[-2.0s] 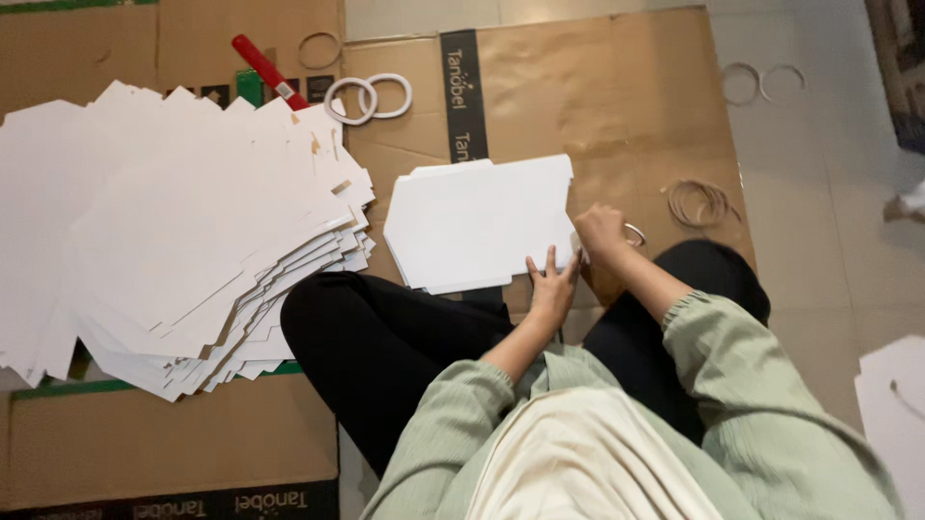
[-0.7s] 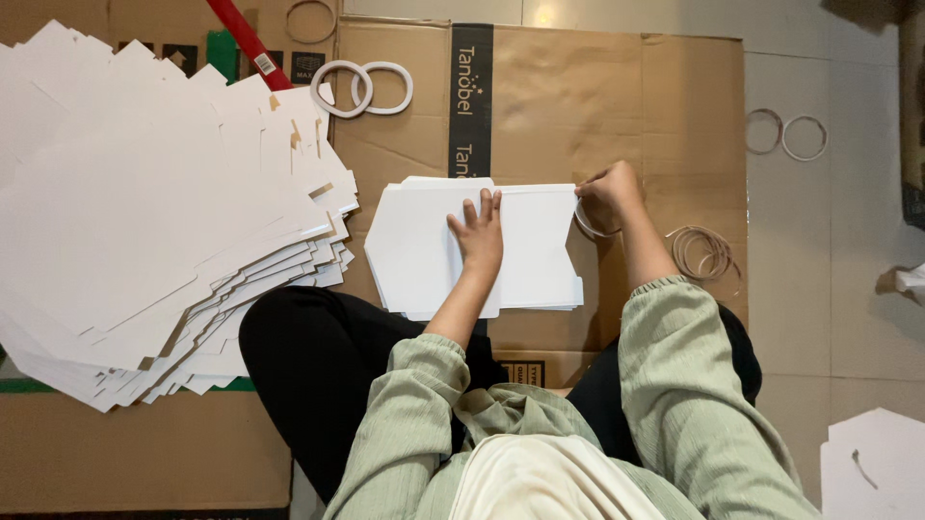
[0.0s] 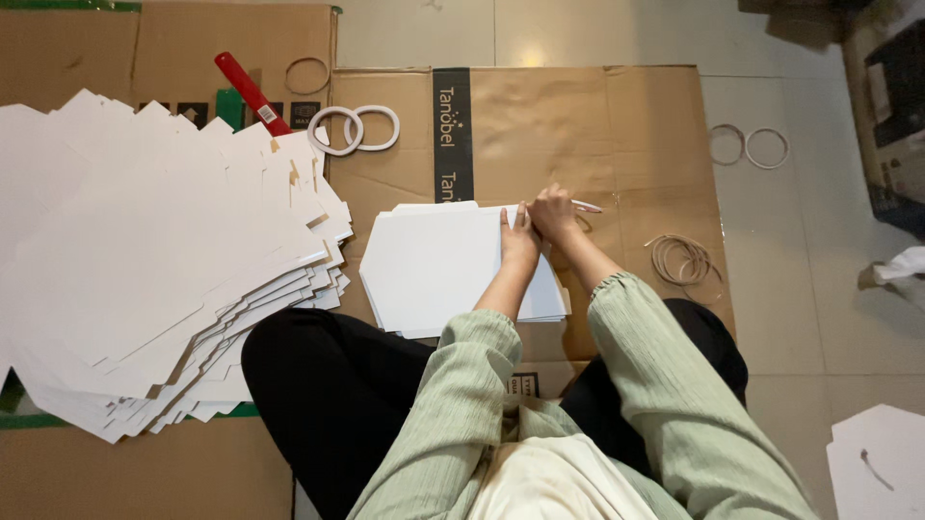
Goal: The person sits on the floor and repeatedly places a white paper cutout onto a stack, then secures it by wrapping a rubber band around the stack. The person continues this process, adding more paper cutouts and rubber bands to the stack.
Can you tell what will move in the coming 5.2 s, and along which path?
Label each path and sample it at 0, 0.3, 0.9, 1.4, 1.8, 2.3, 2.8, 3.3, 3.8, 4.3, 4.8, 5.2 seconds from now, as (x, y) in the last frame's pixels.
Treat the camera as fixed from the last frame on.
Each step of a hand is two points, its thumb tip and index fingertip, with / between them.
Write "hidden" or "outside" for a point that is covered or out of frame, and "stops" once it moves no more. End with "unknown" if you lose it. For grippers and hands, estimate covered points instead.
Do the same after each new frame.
thin roll of double-sided tape: (577, 211) (611, 230) (595, 338) (604, 346) (617, 322) (590, 333) (516, 368) (587, 353) (603, 339) (529, 241) (508, 240) (577, 229)
white paper cutout: (460, 269) (460, 269) (460, 269) (464, 275) (304, 189) (171, 255) stops
left hand: (537, 238)/(543, 224) (535, 237)/(552, 215) (476, 356)/(500, 322) (483, 371)/(491, 334) (288, 327)/(291, 318) (222, 351)/(215, 333) (472, 367)/(482, 344) (486, 372)/(497, 345) (553, 363)/(569, 336) (518, 314)/(530, 286) (477, 251)/(484, 219) (478, 252)/(484, 218)
right hand: (539, 209)/(545, 206) (576, 213)/(576, 214) (579, 318)/(580, 311) (593, 321)/(595, 316) (614, 297)/(614, 290) (587, 321)/(578, 307) (505, 345)/(499, 314) (573, 334)/(580, 322) (570, 316)/(583, 316) (509, 222)/(505, 216) (492, 217)/(492, 206) (561, 214)/(567, 204)

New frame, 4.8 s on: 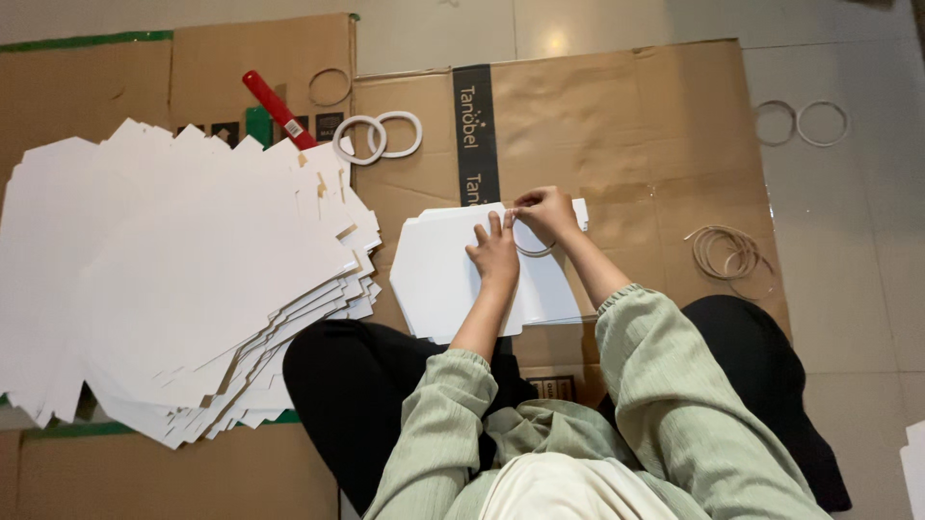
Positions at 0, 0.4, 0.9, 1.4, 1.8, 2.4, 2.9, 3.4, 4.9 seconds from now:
thin roll of double-sided tape: (533, 234) (605, 219) (615, 200) (632, 294) (680, 342) (640, 337) (585, 349) (547, 359) (535, 235)
white paper cutout: (486, 272) (486, 272) (486, 272) (486, 272) (466, 222) (213, 269) stops
left hand: (502, 246)/(508, 214) (503, 247)/(508, 213) (569, 234)/(578, 213) (516, 379)/(528, 305) (429, 306)/(437, 291) (256, 339)/(238, 356) (445, 337)/(446, 333) (513, 365)/(518, 336) (503, 279)/(504, 250)
right hand: (516, 212)/(516, 200) (587, 204)/(594, 194) (577, 198)/(577, 200) (614, 273)/(614, 263) (667, 318)/(673, 312) (625, 313)/(629, 306) (574, 324)/(573, 318) (530, 338)/(527, 303) (518, 215)/(512, 199)

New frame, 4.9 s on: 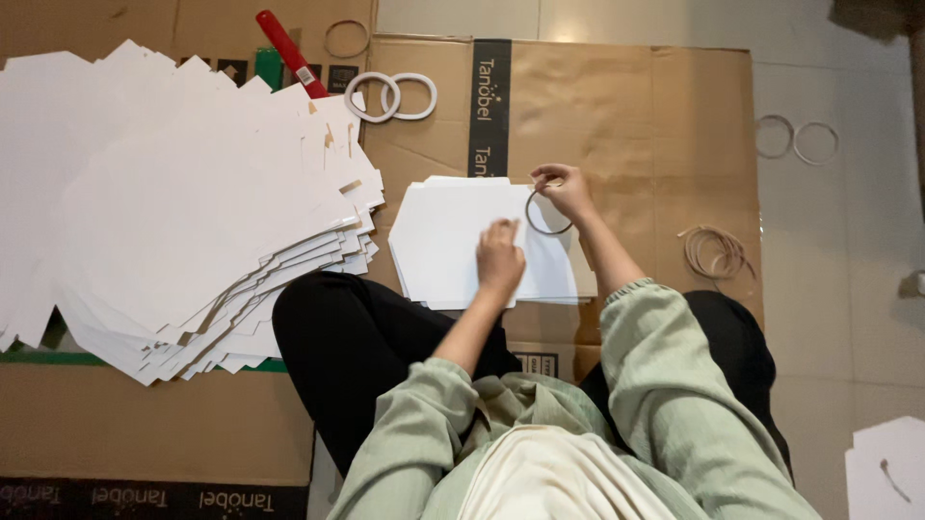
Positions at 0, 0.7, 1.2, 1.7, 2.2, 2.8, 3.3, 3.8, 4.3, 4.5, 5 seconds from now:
thin roll of double-sided tape: (549, 211) (596, 201) (607, 200) (650, 217) (655, 320) (563, 338) (546, 342) (606, 331) (612, 334) (622, 323) (569, 222)
white paper cutout: (481, 241) (481, 241) (481, 241) (481, 241) (493, 243) (198, 217) stops
left hand: (513, 250)/(518, 222) (498, 215)/(513, 183) (571, 201)/(583, 179) (557, 232)/(573, 210) (507, 316)/(513, 301) (234, 298)/(243, 275) (502, 339)/(508, 326) (508, 343)/(523, 315) (565, 333)/(579, 314) (574, 335)/(589, 315) (537, 271)/(546, 256)
right hand: (536, 189)/(532, 172) (575, 181)/(579, 176) (586, 183)/(593, 176) (627, 189)/(626, 194) (663, 293)/(660, 290) (560, 310)/(577, 267) (529, 323)/(536, 278) (591, 304)/(597, 298) (600, 312)/(610, 308) (598, 304)/(599, 302) (549, 198)/(545, 191)

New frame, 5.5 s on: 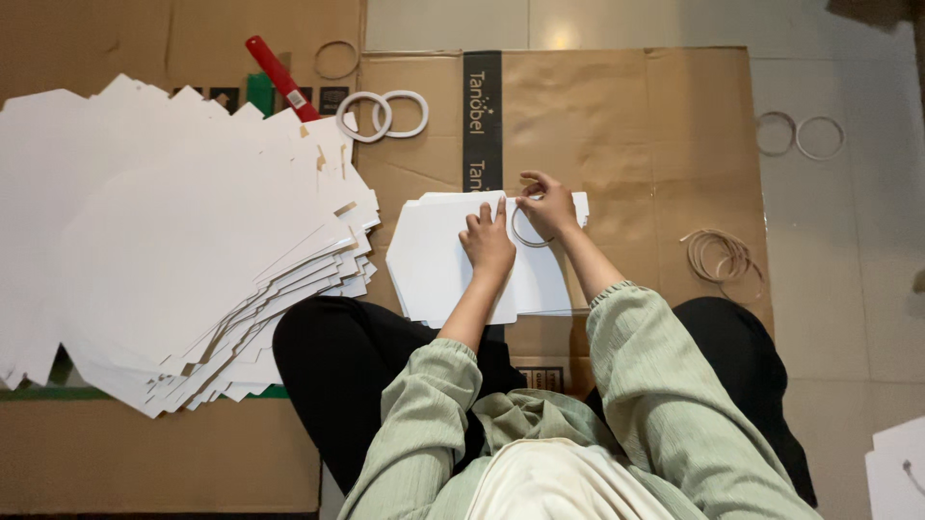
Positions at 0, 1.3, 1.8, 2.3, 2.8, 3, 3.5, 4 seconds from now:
thin roll of double-sided tape: (535, 224) (620, 222) (627, 343) (621, 342) (562, 356) (557, 352) (555, 350) (541, 353)
white paper cutout: (483, 259) (483, 259) (483, 259) (245, 133) (198, 248) stops
left hand: (497, 236)/(502, 202) (563, 228)/(578, 208) (495, 355)/(523, 313) (217, 347)/(213, 322) (392, 302)/(391, 294) (515, 355)/(518, 327) (517, 350)/(517, 329) (501, 340)/(512, 319)
right hand: (518, 200)/(521, 174) (586, 202)/(591, 204) (613, 324)/(611, 321) (616, 315)/(611, 309) (542, 335)/(537, 303) (537, 332)/(538, 300) (539, 330)/(539, 309) (524, 337)/(525, 315)

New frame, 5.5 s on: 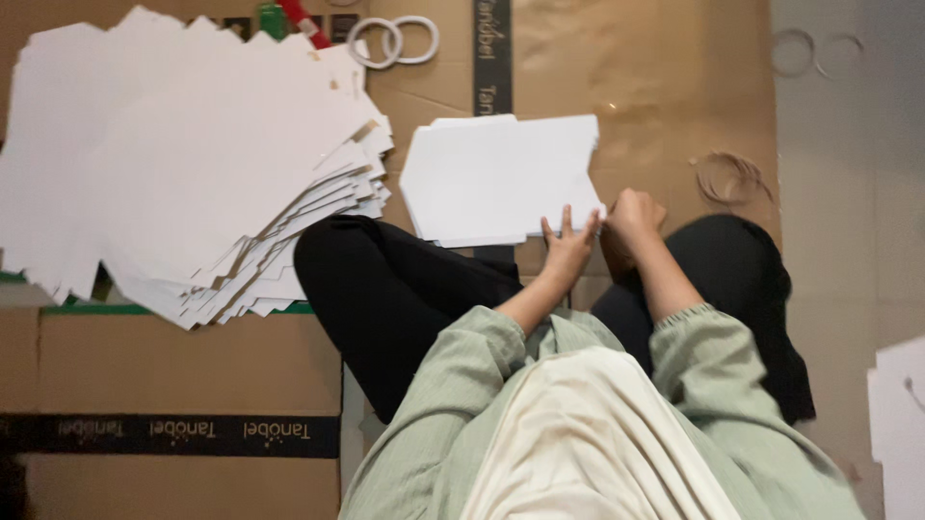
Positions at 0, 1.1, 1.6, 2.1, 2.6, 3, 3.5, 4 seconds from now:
thin roll of double-sided tape: (622, 234) (554, 127) (616, 121) (643, 120) (638, 217) (622, 220) (546, 248) (548, 247)
white paper cutout: (500, 179) (500, 179) (500, 179) (500, 179) (495, 176) (322, 76) (222, 164) (222, 164)
left hand: (585, 241)/(600, 220) (515, 130)/(522, 106) (571, 133)/(578, 109) (570, 149)/(588, 126) (515, 235)/(516, 231) (245, 173)/(253, 155) (385, 206)/(390, 198) (517, 248)/(523, 228)
right hand: (608, 217)/(615, 218) (537, 106)/(539, 99) (598, 112)/(604, 102) (613, 103)/(615, 106) (623, 198)/(624, 193) (613, 193)/(609, 185) (534, 227)/(532, 193) (533, 229)/(532, 206)

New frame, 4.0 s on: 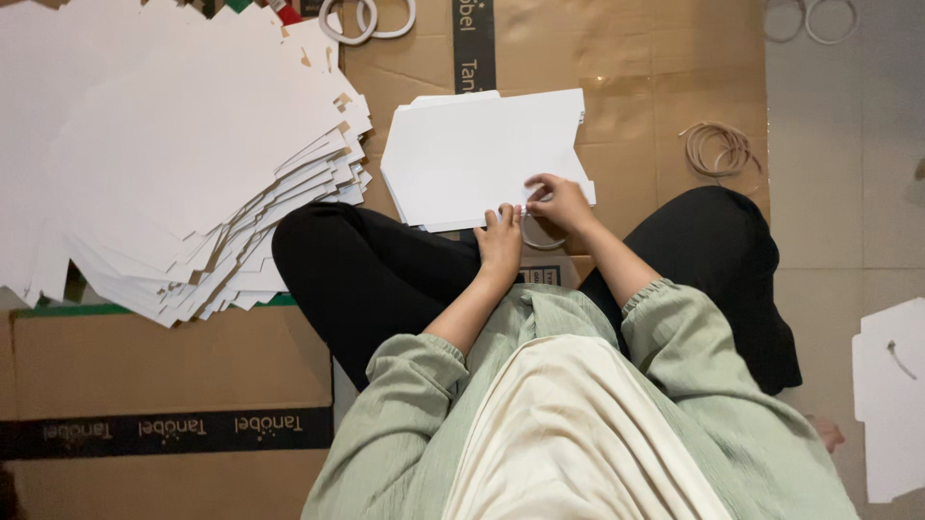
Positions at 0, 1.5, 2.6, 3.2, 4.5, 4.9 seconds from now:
thin roll of double-sided tape: (543, 227) (519, 103) (608, 75) (624, 88) (520, 222) (528, 239)
left hand: (511, 229)/(517, 207) (485, 124)/(491, 88) (557, 104)/(565, 84) (524, 174)/(552, 133) (245, 212)/(243, 200) (489, 251)/(491, 229)
right hand: (527, 208)/(525, 185) (506, 79)/(506, 60) (568, 75)/(570, 80) (608, 80)/(613, 79) (510, 201)/(497, 188) (507, 227)/(506, 192)

